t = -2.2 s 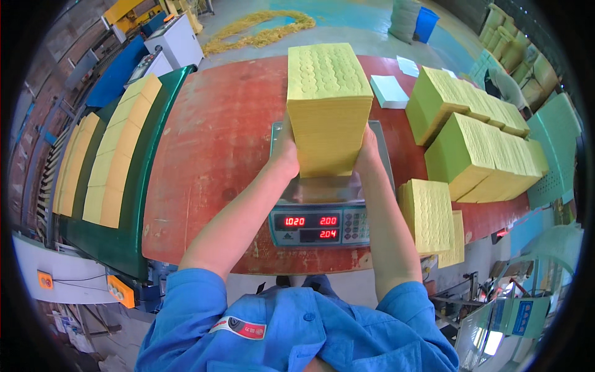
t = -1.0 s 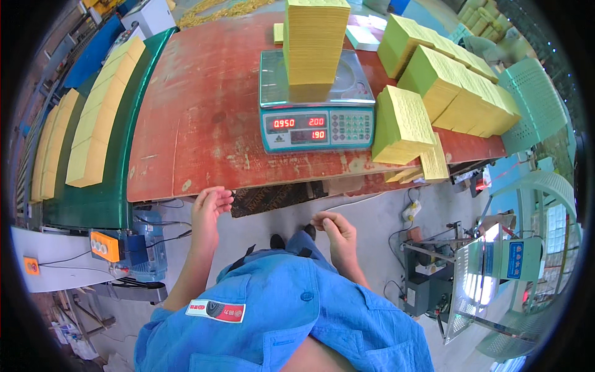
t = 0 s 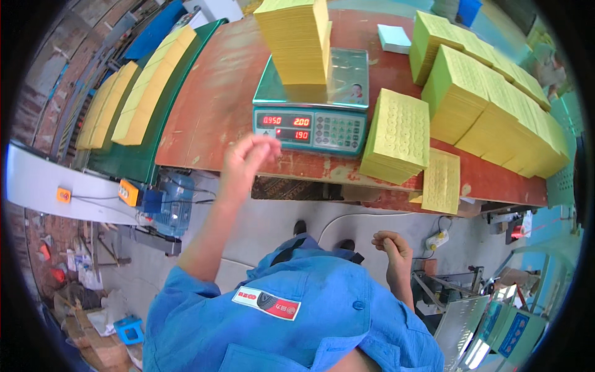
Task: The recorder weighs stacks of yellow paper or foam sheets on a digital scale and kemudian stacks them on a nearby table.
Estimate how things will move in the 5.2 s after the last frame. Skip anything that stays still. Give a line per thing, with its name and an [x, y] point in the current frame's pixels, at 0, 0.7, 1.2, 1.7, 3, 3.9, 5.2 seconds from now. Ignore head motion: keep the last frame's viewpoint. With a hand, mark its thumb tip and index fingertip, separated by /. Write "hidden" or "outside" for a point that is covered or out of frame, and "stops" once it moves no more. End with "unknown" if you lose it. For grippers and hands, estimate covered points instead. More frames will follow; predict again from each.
thin sheaf of yellow paper: hidden hidden hidden outside [284, 46] [433, 208] [393, 125]
left hand: [267, 146]/[276, 145] [268, 20]/outside [276, 16]/outside [276, 20]/[279, 6] [252, 75]/[258, 67] [414, 210]/[414, 210] [371, 124]/[368, 127]
right hand: [387, 240]/[380, 235] [332, 199]/[327, 195] [332, 197]/[329, 191] [335, 197]/[331, 193] [322, 116]/[307, 110] [439, 226]/[440, 217] [421, 139]/[425, 122]

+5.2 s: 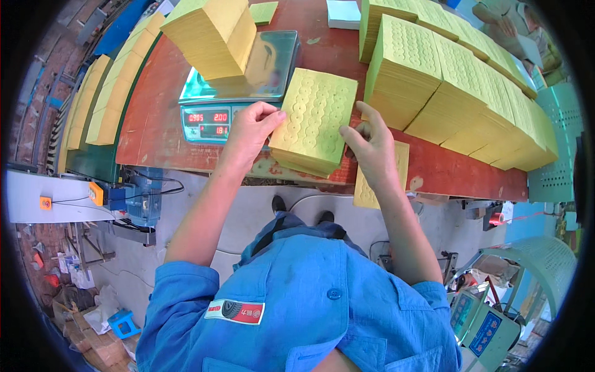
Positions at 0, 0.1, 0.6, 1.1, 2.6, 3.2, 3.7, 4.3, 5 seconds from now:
tall yellow paper stack: [214, 37] [214, 37] [214, 37] [214, 37] [214, 37] [222, 32] [215, 49] [245, 3] [322, 6]
loose pile of yellow paper: [311, 135] [311, 135] [326, 122] stops
left hand: [284, 115]/[284, 118] [277, 113]/[283, 114] [277, 121]/[297, 115] [279, 101]/[305, 103] [152, 92]/[172, 86] [196, 2]/[218, 12] [189, 21]/[217, 31] outside outside
right hand: [345, 129]/[359, 108] [353, 129]/[360, 114] [370, 125]/[360, 120] [355, 135]/[354, 127] [250, 95]/[255, 70] [256, 27]/[257, 24] [257, 127]/[262, 118] [289, 34]/[306, 42] [354, 31]/[346, 41]

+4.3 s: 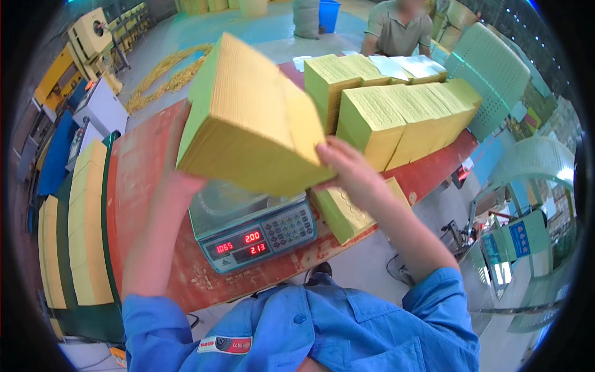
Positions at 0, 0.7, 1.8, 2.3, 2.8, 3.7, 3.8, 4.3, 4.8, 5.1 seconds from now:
tall yellow paper stack: [251, 121] [276, 100] [301, 106] stops
left hand: [189, 106]/[217, 100] [248, 81]/[260, 88] [290, 98]/[289, 105] [293, 94]/[288, 99] [298, 107]/[290, 104] [297, 133]/[284, 121] [295, 132]/[284, 126] [294, 128]/[281, 107] [311, 208]/[315, 202] [315, 213]/[316, 207]
right hand: [319, 145]/[312, 144] [310, 113]/[304, 123] [314, 146]/[315, 151] [309, 135]/[315, 138] [306, 136]/[313, 137] [301, 137]/[311, 137] [297, 135]/[307, 135] [409, 198]/[406, 196] [367, 182]/[350, 180] [359, 190]/[344, 181]

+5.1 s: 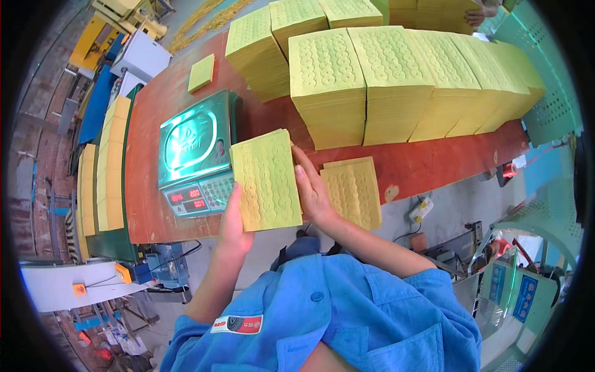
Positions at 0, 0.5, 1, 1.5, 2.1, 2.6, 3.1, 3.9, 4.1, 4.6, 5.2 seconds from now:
tall yellow paper stack: [258, 56] [258, 56] [258, 56] [258, 56] [258, 56] [241, 63] [264, 57] [308, 34] [278, 40] [282, 25] [287, 21]
tall yellow paper stack: [297, 22] [297, 22] [297, 22] [297, 22] [297, 22] [289, 41] [315, 32] [347, 11] [322, 17] [323, 9] [327, 5]
tall yellow paper stack: [351, 13] [351, 13] [351, 13] [351, 13] [351, 13] [346, 32] [368, 20] [380, 2] [366, 6] [364, 1] outside
left hand: [235, 185]/[252, 176] [244, 182]/[256, 174] [267, 186]/[249, 147] [291, 204]/[288, 165] [199, 50]/[225, 62] [240, 75]/[252, 83] [259, 71]/[269, 76] [289, 34]/[298, 49] [277, 42]/[280, 50] [269, 21]/[276, 36] [272, 17]/[278, 34]
right hand: [299, 168]/[296, 151] [337, 174]/[341, 155] [371, 211]/[381, 197] [391, 159]/[384, 129] [386, 11]/[384, 22] [384, 73]/[372, 72] [386, 56]/[371, 42] [400, 36]/[398, 30] [386, 37]/[387, 36] [378, 30]/[384, 31] [379, 28]/[394, 38]

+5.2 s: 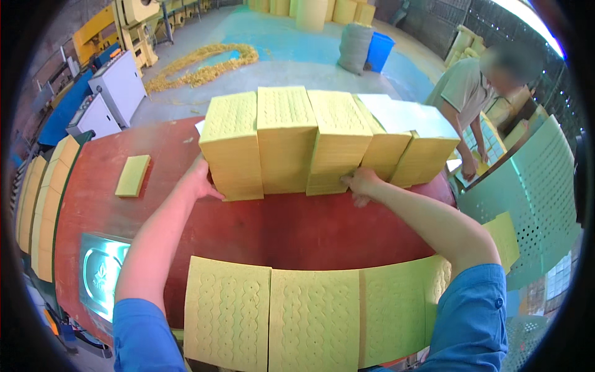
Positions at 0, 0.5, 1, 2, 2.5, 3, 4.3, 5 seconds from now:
tall yellow paper stack: [285, 139] [299, 152] stops
tall yellow paper stack: [337, 141] [350, 155] stops
left hand: [213, 141]/[220, 158] [83, 249]/[100, 234] unknown
right hand: [340, 180]/[355, 193] [410, 226]/[397, 215] outside outside/[116, 370] [96, 353]/[93, 348] [85, 358]/[84, 354] stops

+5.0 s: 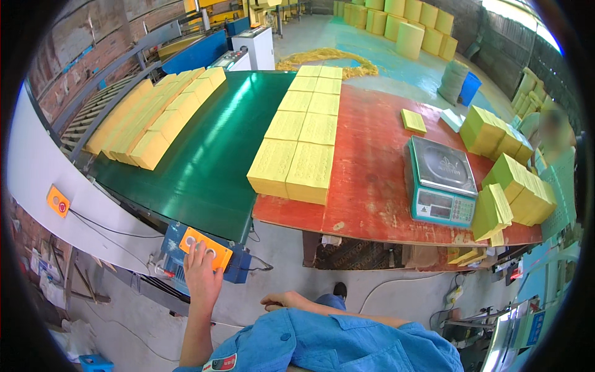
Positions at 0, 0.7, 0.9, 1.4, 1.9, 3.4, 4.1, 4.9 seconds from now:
short yellow paper stack: [310, 174] [310, 174] [307, 176] [326, 239] [433, 177] [451, 160] stops
short yellow paper stack: [319, 131] [319, 131] [319, 131] [319, 131] [319, 131] [363, 212] [345, 245] [445, 130]
left hand: [218, 270]/[212, 256] [271, 220]/[265, 199] [313, 172]/[307, 152] [351, 247]/[346, 214] [425, 179]/[422, 173] [347, 226]/[360, 196] [362, 238]/[352, 226] [465, 110]/[453, 118]
right hand: [268, 309]/[263, 302] [287, 304]/[282, 297] [304, 304]/[299, 298] [349, 269]/[337, 257] [452, 215]/[461, 182] [372, 194]/[369, 176] [377, 231]/[375, 218] [471, 131]/[465, 136]

